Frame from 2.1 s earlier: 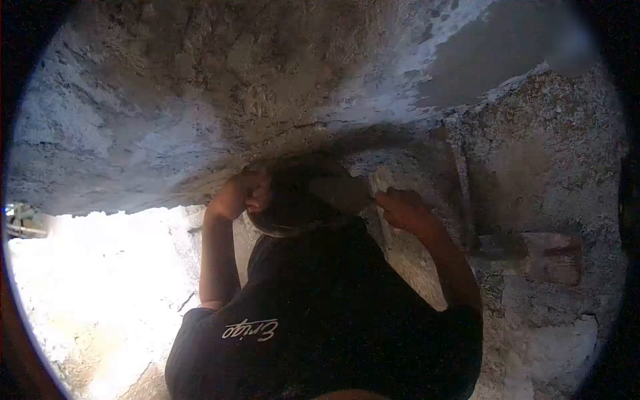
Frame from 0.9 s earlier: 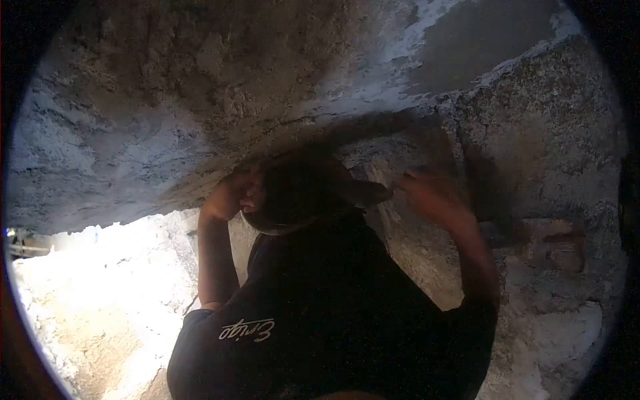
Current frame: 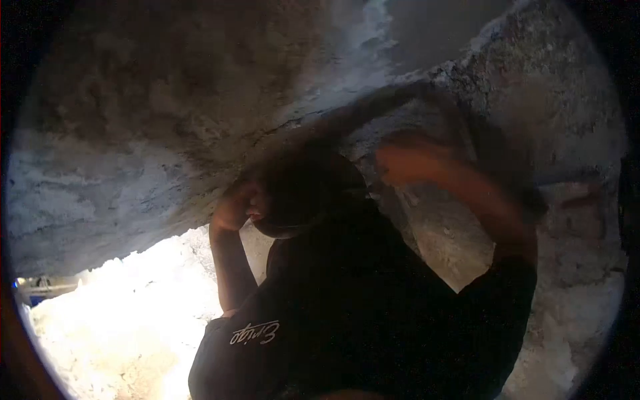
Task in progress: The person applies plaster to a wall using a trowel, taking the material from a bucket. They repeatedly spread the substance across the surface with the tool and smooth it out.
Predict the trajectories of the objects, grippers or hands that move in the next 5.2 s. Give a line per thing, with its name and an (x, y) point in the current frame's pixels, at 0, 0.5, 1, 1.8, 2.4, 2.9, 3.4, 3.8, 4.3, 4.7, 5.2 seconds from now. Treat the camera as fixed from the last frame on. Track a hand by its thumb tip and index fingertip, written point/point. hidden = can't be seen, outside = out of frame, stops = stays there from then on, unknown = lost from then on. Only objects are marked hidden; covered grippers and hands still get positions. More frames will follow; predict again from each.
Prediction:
small black plaster bucket: (300, 195) (299, 195) (286, 195) (317, 193) (310, 189) (322, 187) (313, 193) stops
pointed steel trowel: (358, 192) (345, 197) (353, 178) (413, 116) (401, 96) (388, 110) (401, 94) (396, 119) (388, 118) (400, 117) (414, 95)
left hand: (255, 182)/(253, 200) (251, 176)/(251, 193) (250, 177)/(248, 199) (252, 185)/(260, 190) (248, 191)/(251, 189) (245, 184)/(256, 191) (242, 184)/(247, 188) (246, 185)/(247, 192) (251, 181)/(256, 185) (245, 186)/(252, 184) (242, 190)/(254, 187)
right hand: (393, 177)/(398, 170) (371, 182)/(372, 173) (404, 178)/(394, 173) (390, 146)/(405, 136) (375, 128)/(391, 120) (374, 145)/(386, 133) (389, 133)/(404, 122) (388, 156)/(403, 144) (379, 156)/(391, 146) (390, 154)/(407, 143) (401, 131)/(406, 124)

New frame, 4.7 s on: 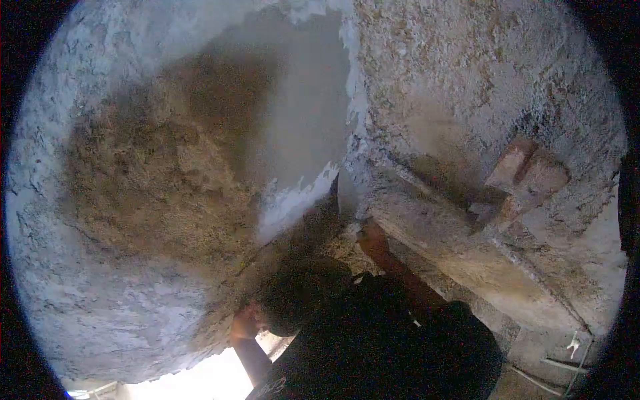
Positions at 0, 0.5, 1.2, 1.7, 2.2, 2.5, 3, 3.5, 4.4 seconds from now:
pointed steel trowel: (348, 200) (346, 177) (352, 169) (340, 197) (343, 182) (353, 187) (335, 178) (351, 166) (349, 150)
right hand: (354, 235)/(366, 217) (349, 216)/(354, 204) (359, 199)/(364, 187) (359, 215)/(363, 206) (358, 205)/(364, 195) (364, 217)/(371, 204) (341, 211)/(348, 198) (360, 195)/(365, 185) (359, 186)/(362, 175)

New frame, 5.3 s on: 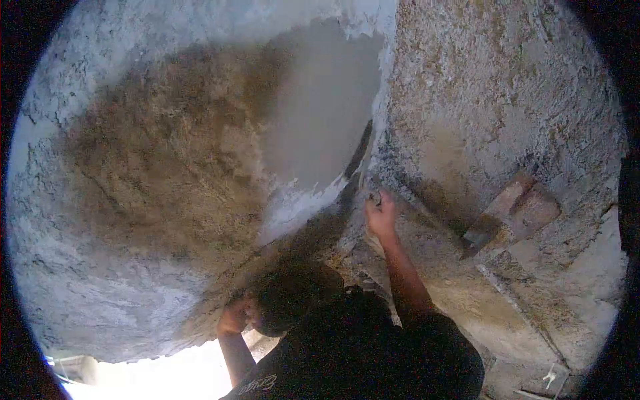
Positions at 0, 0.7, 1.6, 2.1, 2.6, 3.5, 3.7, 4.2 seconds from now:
small black plaster bucket: (295, 296) (292, 303) (265, 362) (292, 366) (349, 371) (325, 369) (311, 373) (269, 378)
pointed steel trowel: (367, 168) (332, 224) (349, 327) (362, 331) (373, 333) (363, 245) (356, 239) (305, 234)
left hand: (249, 300)/(251, 308) (242, 303)/(251, 310) (273, 349)/(271, 363) (310, 354)/(312, 369) (350, 355)/(353, 372) (296, 374)/(305, 372) (280, 386)/(289, 378) (242, 382)/(247, 377)
right hand: (368, 203)/(372, 195) (357, 247)/(358, 234) (372, 338)/(368, 321) (338, 353)/(348, 344) (397, 333)/(399, 329) (374, 288)/(370, 276) (354, 280)/(354, 269) (304, 276)/(313, 266)

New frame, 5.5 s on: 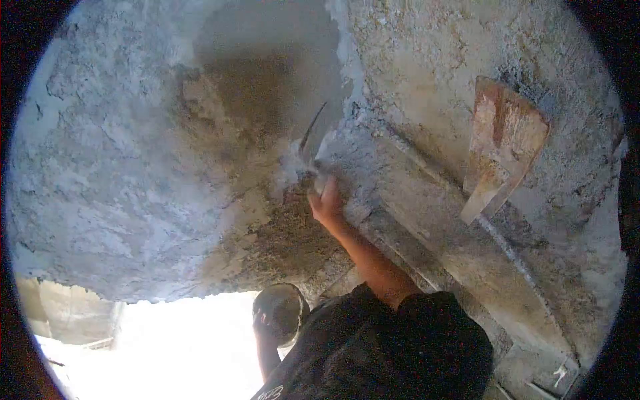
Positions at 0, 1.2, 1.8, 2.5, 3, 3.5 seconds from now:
small black plaster bucket: (281, 314) (300, 332) (299, 334) (301, 328) (299, 330) (297, 332)
pointed steel trowel: (315, 143) (311, 171) (324, 128) (335, 111) (297, 180) (310, 124)
left hand: (258, 312)/(262, 308) (282, 332)/(287, 335) (283, 334)/(290, 332) (289, 328)/(293, 322) (287, 329)/(292, 322) (287, 327)/(292, 329)
right hand: (312, 191)/(326, 178) (336, 189)/(344, 172) (339, 158)/(352, 137) (350, 160)/(362, 142) (325, 206)/(328, 185) (331, 160)/(346, 139)

